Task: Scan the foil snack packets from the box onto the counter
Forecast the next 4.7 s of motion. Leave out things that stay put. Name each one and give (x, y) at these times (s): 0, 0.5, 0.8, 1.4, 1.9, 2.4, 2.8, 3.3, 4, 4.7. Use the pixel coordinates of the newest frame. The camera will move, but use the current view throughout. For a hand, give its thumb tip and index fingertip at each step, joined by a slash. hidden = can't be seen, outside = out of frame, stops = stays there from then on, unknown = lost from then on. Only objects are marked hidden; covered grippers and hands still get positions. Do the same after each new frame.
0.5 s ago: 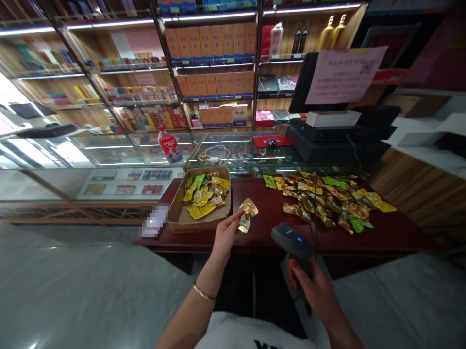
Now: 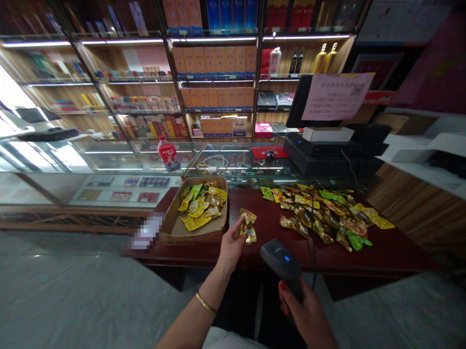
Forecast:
black handheld barcode scanner: (283, 266) (292, 263) (295, 262) (284, 252) (276, 245) (268, 238) (281, 235) (277, 235) (269, 237) (270, 236)
gold foil snack packet: (248, 226) (253, 221) (259, 223) (285, 199) hidden hidden hidden hidden hidden hidden
gold foil snack packet: hidden hidden hidden hidden (211, 197) (241, 212) (244, 218) (244, 225) (246, 220) (250, 220)
left hand: (251, 234)/(244, 217) (256, 229)/(250, 213) (260, 230)/(255, 217) (290, 200)/(288, 194) (212, 200)/(209, 195) (227, 211)/(233, 204) (234, 221)/(239, 213) (241, 222)/(240, 216) (244, 225)/(245, 210) (248, 228)/(248, 212)
right hand: (280, 280)/(281, 287) (291, 276)/(291, 290) (294, 276)/(292, 290) unknown

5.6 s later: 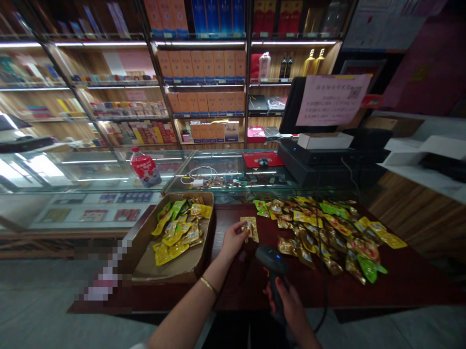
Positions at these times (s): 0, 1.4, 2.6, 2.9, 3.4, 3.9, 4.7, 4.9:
black handheld barcode scanner: (273, 268) (267, 275) (267, 272) (267, 275) (262, 283) (263, 282) stops
yellow foil snack packet: hidden (180, 228) (236, 262) (230, 256) (226, 251) (227, 252) (265, 219) (288, 203)
left hand: (250, 232)/(248, 223) (180, 236)/(184, 232) (224, 261)/(233, 252) (228, 259)/(226, 243) (223, 254)/(228, 246) (225, 255)/(229, 246) (265, 224)/(258, 207) (291, 207)/(280, 192)
right hand: (277, 278)/(267, 280) (265, 291)/(267, 300) (265, 287)/(266, 288) (264, 292)/(267, 295) (262, 297)/(267, 307) (264, 296)/(268, 310) (266, 292)/(268, 303) (264, 292)/(267, 300)

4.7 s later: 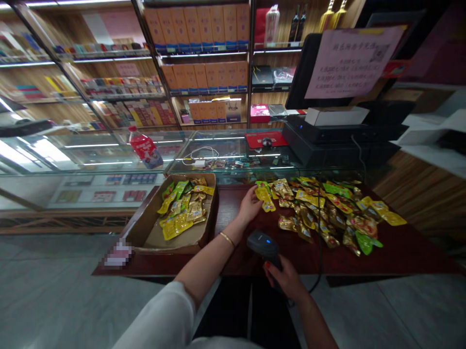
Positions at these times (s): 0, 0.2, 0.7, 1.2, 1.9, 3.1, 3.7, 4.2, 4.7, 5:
yellow foil snack packet: (265, 198) (290, 183) (307, 182) (307, 182) (307, 182) (307, 182) hidden hidden hidden hidden
gold foil snack packet: hidden hidden hidden (193, 206) (235, 216) (247, 212) (310, 183) hidden hidden hidden
left hand: (265, 202)/(258, 187) (292, 186)/(281, 172) (258, 195)/(265, 186) (200, 215)/(195, 203) (230, 226)/(234, 212) (245, 222)/(247, 208) (307, 192)/(310, 180) (193, 217)/(203, 202) (200, 215)/(198, 210) (206, 218)/(202, 215)
right hand: (264, 261)/(266, 269) (262, 261)/(265, 267) (264, 262)/(265, 270) (264, 262)/(266, 272) (265, 261)/(266, 268) (268, 254)/(264, 256) (267, 258)/(263, 261) stops

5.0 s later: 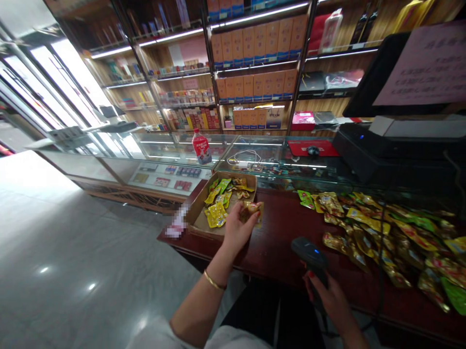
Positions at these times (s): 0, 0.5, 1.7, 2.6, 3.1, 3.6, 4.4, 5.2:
black handheld barcode scanner: (311, 259) (309, 259) (312, 257) (311, 264) (324, 250) (330, 251) (333, 256) (328, 254)
gold foil snack packet: (252, 210) (249, 224) (278, 230) (275, 229) (294, 218) (331, 194) hidden hidden
yellow foil snack packet: (218, 213) (218, 213) (218, 213) (218, 213) (218, 213) (218, 213) (234, 214) (289, 229)
left hand: (253, 211)/(248, 208) (250, 230)/(245, 221) (279, 228)/(273, 218) (271, 226)/(269, 219) (298, 221)/(291, 213) (340, 202)/(337, 194) (232, 216)/(238, 213) (292, 234)/(287, 225)
right hand: (309, 271)/(304, 270) (308, 271)/(304, 277) (312, 268)/(307, 274) (312, 275)/(302, 276) (325, 263)/(318, 266) (332, 262)/(322, 263) (327, 265)/(322, 258) (328, 261)/(318, 260)

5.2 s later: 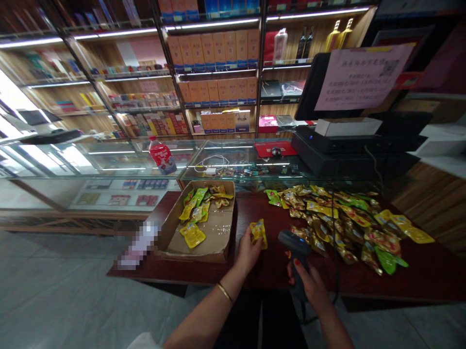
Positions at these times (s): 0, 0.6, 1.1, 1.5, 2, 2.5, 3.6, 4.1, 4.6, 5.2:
black handheld barcode scanner: (295, 251) (296, 250) (301, 252) (302, 253) (299, 254) (300, 253) (290, 263) (291, 263) (285, 259) (289, 261)
yellow foil snack packet: (258, 234) (259, 234) (302, 192) (332, 192) stops
yellow foil snack packet: (192, 235) (192, 235) (192, 235) (192, 235) (195, 241) (246, 228) (256, 223) (255, 223) (260, 223) (260, 222)
left hand: (263, 237)/(259, 228) (264, 237)/(260, 229) (304, 193)/(300, 186) (285, 208)/(288, 197) (195, 233)/(207, 231) (248, 224)/(244, 217) (254, 224)/(244, 212) (254, 223)/(251, 216) (257, 224)/(252, 215) (266, 236)/(264, 221)
right hand: (294, 258)/(288, 258) (295, 259)/(287, 255) (302, 258)/(291, 258) (299, 261)/(290, 257) (297, 261)/(292, 256) (296, 262)/(293, 259) (287, 274)/(284, 276) (289, 276)/(286, 279) (282, 271)/(281, 270) (285, 275)/(285, 270)

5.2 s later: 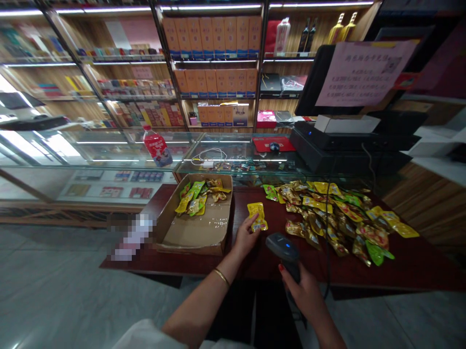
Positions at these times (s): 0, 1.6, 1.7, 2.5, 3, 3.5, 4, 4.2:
black handheld barcode scanner: (285, 254) (301, 241) (305, 242) (302, 245) (301, 244) (293, 252) (287, 251) (287, 251)
yellow foil snack packet: (257, 216) (307, 185) stops
gold foil snack packet: hidden hidden hidden (188, 195) (257, 212) (259, 229) stops
left hand: (262, 230)/(260, 215) (310, 196)/(313, 185) (292, 206)/(300, 195) (194, 206)/(198, 206) (247, 206)/(244, 205) (257, 229)/(256, 216) (261, 232)/(257, 213) (262, 231)/(258, 213)
right hand: (281, 266)/(280, 263) (299, 251)/(293, 252) (299, 253)/(294, 255) (297, 252)/(294, 245) (295, 253)/(293, 250) (288, 265)/(287, 262) (283, 267)/(282, 263) (283, 265)/(281, 262)

